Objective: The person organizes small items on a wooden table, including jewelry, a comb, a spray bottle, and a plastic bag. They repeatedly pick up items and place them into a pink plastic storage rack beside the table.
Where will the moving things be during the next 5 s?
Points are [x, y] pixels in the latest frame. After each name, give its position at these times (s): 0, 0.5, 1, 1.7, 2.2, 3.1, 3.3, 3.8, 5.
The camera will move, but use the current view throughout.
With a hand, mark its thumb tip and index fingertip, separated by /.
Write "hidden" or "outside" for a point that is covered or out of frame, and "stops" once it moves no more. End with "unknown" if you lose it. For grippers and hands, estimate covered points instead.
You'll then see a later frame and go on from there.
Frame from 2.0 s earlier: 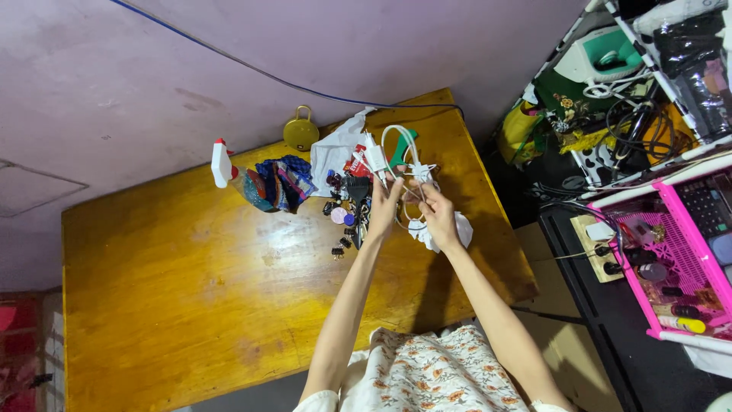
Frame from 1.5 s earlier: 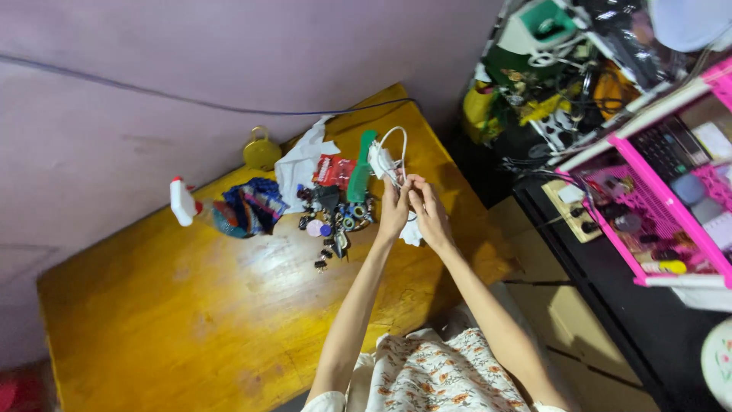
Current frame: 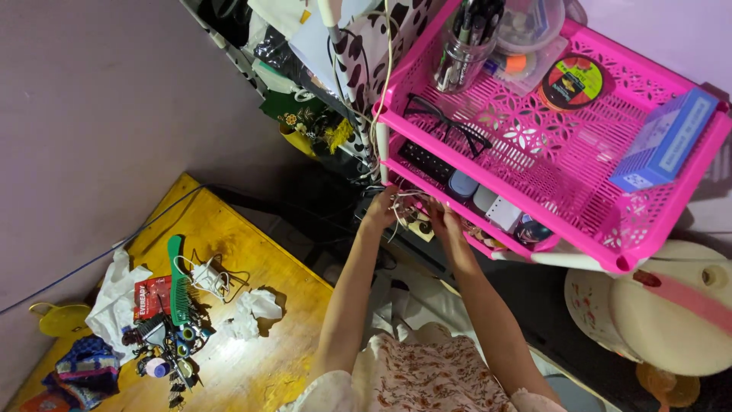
white charger with cable: [405, 206] hidden hidden hidden [402, 214] [406, 180] stops
white charger with wrapped cable: [208, 278] [208, 278] [208, 278] [208, 278] [208, 278] [208, 278] [208, 278] [212, 270] [311, 240]
left hand: [395, 181]/[400, 189] [393, 172]/[406, 176] [402, 185]/[405, 182] [419, 194]/[420, 185] [389, 212]/[396, 201] [202, 333]/[204, 324] [198, 339]/[201, 328] [198, 335]/[202, 324] [275, 240]/[296, 233]
right hand: [450, 200]/[438, 199] [439, 212]/[441, 202] [426, 202]/[435, 197] [439, 207]/[442, 199] [416, 223]/[414, 209] [208, 302]/[208, 279] [204, 298]/[210, 261] [218, 284]/[215, 261] [313, 256]/[316, 229]

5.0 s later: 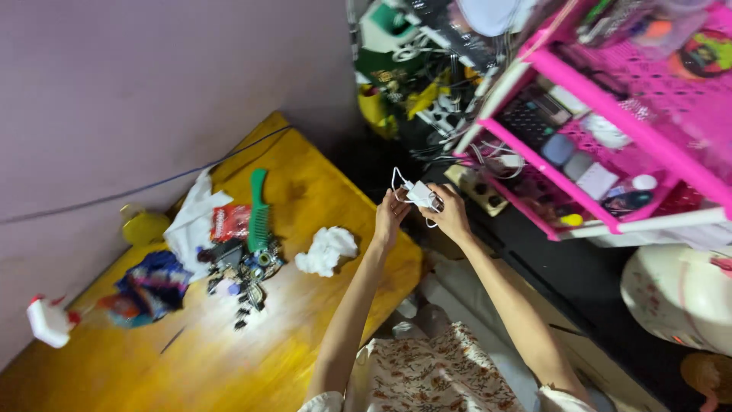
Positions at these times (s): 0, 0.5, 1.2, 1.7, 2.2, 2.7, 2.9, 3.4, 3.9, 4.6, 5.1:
white charger with wrapped cable: [420, 195] [492, 170] hidden hidden hidden hidden [503, 154] stops
black hair dye brush: [229, 254] [229, 254] [229, 254] [229, 254] [229, 254] [229, 254] [229, 254] [229, 254] [229, 254] [229, 254] [269, 208]
left hand: [388, 187]/[402, 187] [466, 158]/[471, 166] [477, 156]/[485, 163] [485, 153]/[489, 159] [486, 157]/[488, 160] [441, 168]/[444, 165] [397, 185]/[399, 181] [302, 242]/[305, 235] [266, 276]/[262, 274] [251, 271]/[254, 275] [277, 255]/[278, 259]
right hand: [420, 210]/[429, 185] [493, 185]/[501, 164] [511, 170]/[514, 152] [524, 162]/[525, 147] [516, 175]/[516, 165] [452, 169]/[445, 162] [405, 187]/[397, 181] [308, 239]/[298, 238] [267, 255]/[250, 242] [292, 222]/[287, 217] [271, 232]/[274, 232]

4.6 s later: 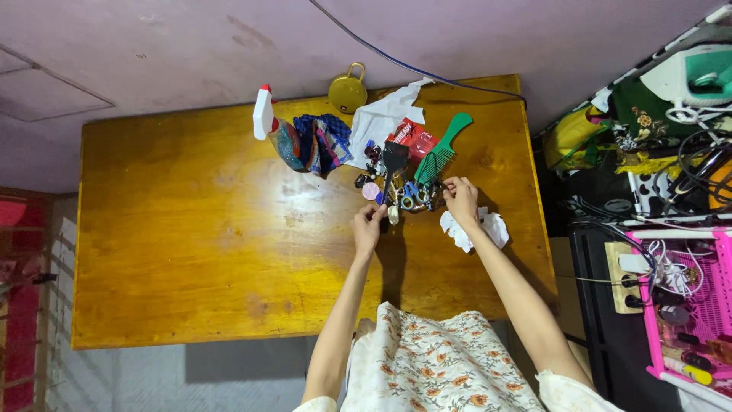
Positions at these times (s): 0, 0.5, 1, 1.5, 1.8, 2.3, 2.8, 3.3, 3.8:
black hair dye brush: [395, 159] [448, 170] [630, 242] outside outside outside outside outside outside
left hand: [385, 209]/[384, 213] [421, 215]/[418, 218] [539, 250]/[531, 254] outside outside outside outside outside outside
right hand: [444, 191]/[444, 182] [432, 191]/[432, 191] [590, 243]/[589, 243] outside outside outside outside outside outside

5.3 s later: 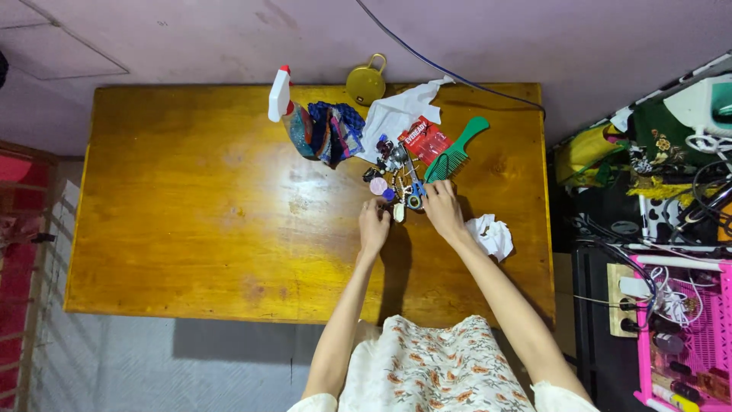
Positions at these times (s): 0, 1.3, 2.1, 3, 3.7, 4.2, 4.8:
small bottle with blue cap: [389, 195] [370, 189] [398, 186] [670, 358] outside hidden hidden
blue-handled scissors: [416, 189] [431, 182] [464, 188] [439, 204] stops
left hand: [387, 212]/[387, 201] [374, 199]/[371, 181] [406, 192]/[398, 175] [644, 355]/[674, 323] outside [690, 372]/[714, 366] [688, 363]/[708, 359]
right hand: [424, 196]/[423, 187] [430, 180]/[429, 174] [456, 199]/[469, 185] [656, 353]/[672, 345] outside [717, 362]/[731, 364] outside

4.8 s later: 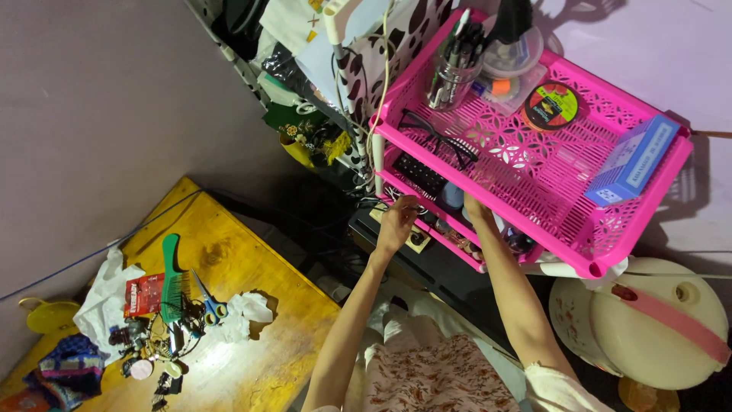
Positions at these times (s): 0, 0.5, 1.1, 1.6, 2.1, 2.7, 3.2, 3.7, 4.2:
beaded black headband: [159, 326] [159, 326] [159, 326] [159, 326] [145, 362] [122, 399] [123, 385] stops
blue utility knife: [161, 337] [161, 337] [161, 337] [161, 337] [161, 337] [161, 337] [173, 360] [178, 356] [174, 336]
silver nail clipper: [180, 324] [180, 324] [180, 324] [180, 324] [180, 324] [189, 334] [189, 341] [158, 369] [150, 332]
left hand: [415, 214]/[418, 200] [346, 232]/[348, 219] [202, 341]/[200, 330] [206, 359]/[200, 346] [163, 379]/[162, 377] outside/[126, 402] [174, 350]/[189, 348] [195, 355]/[184, 352] [190, 325]/[174, 311]
right hand: [472, 172]/[470, 181] [353, 213]/[350, 208] [225, 313]/[218, 307] [203, 328]/[203, 319] [212, 325]/[211, 319] [219, 330]/[221, 317] [215, 327]/[218, 316] [213, 328]/[215, 313] [197, 325]/[197, 314]

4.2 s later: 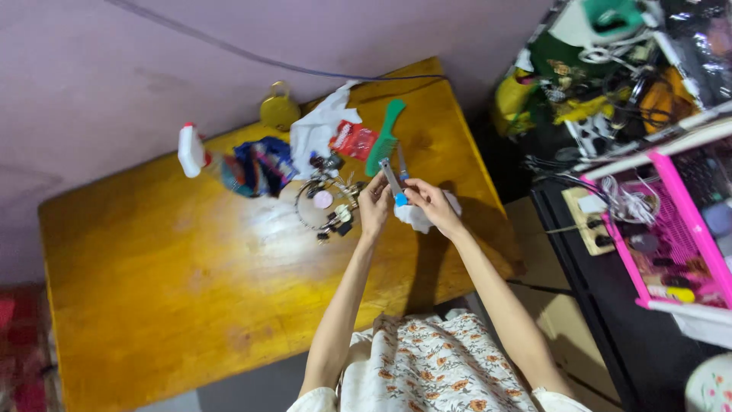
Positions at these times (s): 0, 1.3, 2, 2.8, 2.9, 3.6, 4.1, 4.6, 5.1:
blue-handled scissors: [404, 173] [404, 173] [404, 173] [404, 173] [390, 163] [431, 166] [630, 219] [674, 232] [657, 225]
blue utility knife: [396, 189] [621, 188] hidden hidden hidden hidden hidden hidden hidden
silver nail clipper: [388, 173] [675, 182] outside stops
left hand: [394, 187]/[389, 167] [609, 204]/[622, 197] [571, 187]/[583, 182] [368, 196]/[370, 190] [359, 194]/[363, 188] [418, 176]/[420, 173] [542, 224]/[552, 224] [564, 226]/[574, 225] [563, 224]/[574, 222]
right hand: [407, 192]/[404, 182] [621, 200]/[637, 186] [627, 186]/[627, 178] [388, 179]/[398, 168] [388, 177]/[401, 164] [422, 182]/[427, 175] [601, 232]/[621, 221] [670, 244]/[675, 248] [642, 230]/[654, 222]

